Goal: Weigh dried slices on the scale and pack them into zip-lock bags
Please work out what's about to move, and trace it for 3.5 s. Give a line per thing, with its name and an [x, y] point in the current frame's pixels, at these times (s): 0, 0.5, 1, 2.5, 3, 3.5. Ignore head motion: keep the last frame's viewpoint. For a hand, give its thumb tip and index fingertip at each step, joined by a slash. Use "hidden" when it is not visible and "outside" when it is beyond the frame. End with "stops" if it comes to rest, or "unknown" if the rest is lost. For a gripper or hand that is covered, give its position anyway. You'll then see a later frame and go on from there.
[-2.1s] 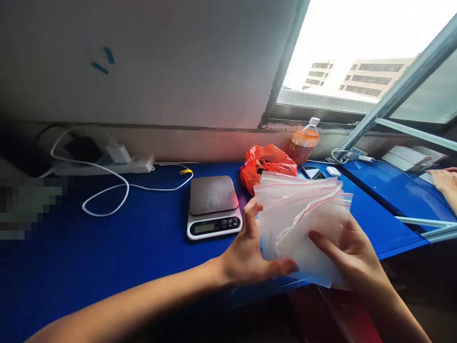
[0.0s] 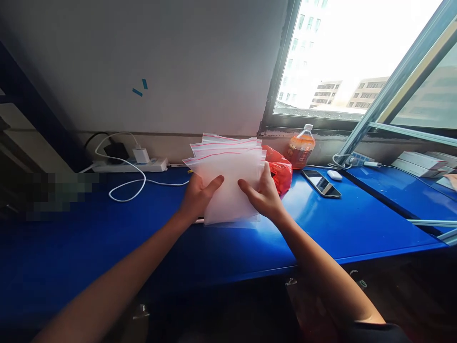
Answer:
stack of clear zip-lock bags: [228, 181] [230, 181] [232, 178] [243, 175] [242, 177] [240, 173]
left hand: [227, 176]/[224, 173] [229, 177]/[226, 169] [234, 178]/[230, 169] [234, 184]/[229, 166] stops

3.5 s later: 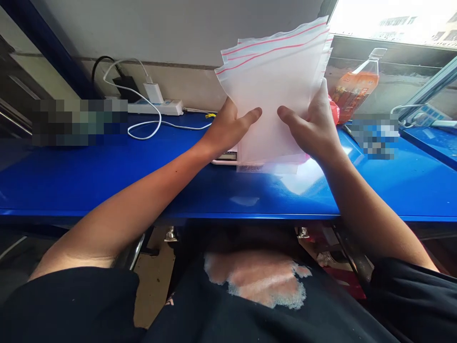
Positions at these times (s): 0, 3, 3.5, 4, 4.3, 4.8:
stack of clear zip-lock bags: [273, 98] [315, 180] [298, 200] [317, 188] [336, 186] [331, 175]
left hand: [261, 112]/[262, 89] [299, 122]/[300, 107] [300, 135]/[304, 123] [299, 118]/[297, 129] [293, 135]/[311, 167] [330, 168]/[316, 162]
right hand: [278, 114]/[293, 93] [339, 143]/[346, 122] [321, 145]/[333, 137] [325, 143]/[322, 138] [328, 135]/[325, 133] [334, 137]/[335, 136]

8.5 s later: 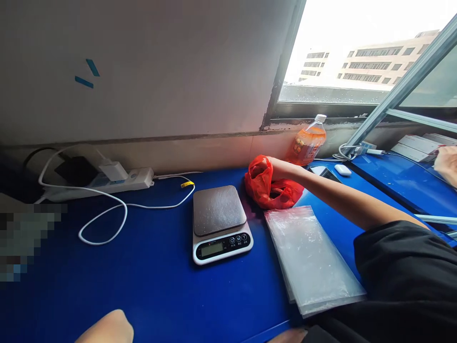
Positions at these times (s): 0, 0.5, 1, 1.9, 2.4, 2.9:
brown dried slice: hidden hidden hidden [347, 228] [317, 164] [328, 171]
right hand: [260, 179]/[263, 180] [274, 172]/[271, 172] [292, 174]/[287, 169] [346, 219]/[351, 211] [318, 165]/[324, 159] [321, 169]/[326, 164]

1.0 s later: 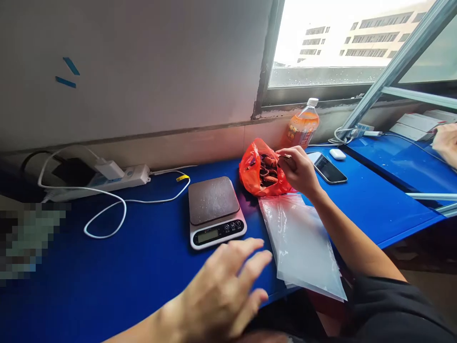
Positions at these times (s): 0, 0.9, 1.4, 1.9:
brown dried slice: hidden [332, 207] [307, 148] [319, 155]
left hand: [267, 302]/[274, 272] [285, 295]/[292, 249] [293, 278]/[297, 244] [235, 244]/[226, 223]
right hand: [282, 160]/[278, 155] [330, 199]/[336, 191] [308, 149]/[314, 143] [312, 152]/[316, 147]

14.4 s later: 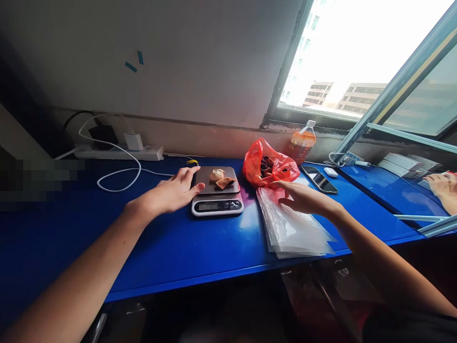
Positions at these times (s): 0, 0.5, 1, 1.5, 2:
stack of clear zip-lock bags: [293, 224] [293, 224] [293, 224] [275, 203] [279, 203]
left hand: [204, 183]/[197, 168] [203, 183]/[197, 168] [257, 226]/[259, 202] [278, 241]/[271, 207] [235, 184]/[238, 163]
right hand: [281, 200]/[268, 187] [265, 195]/[259, 196] [292, 218]/[283, 196] [277, 234]/[269, 201] [262, 175]/[257, 170]

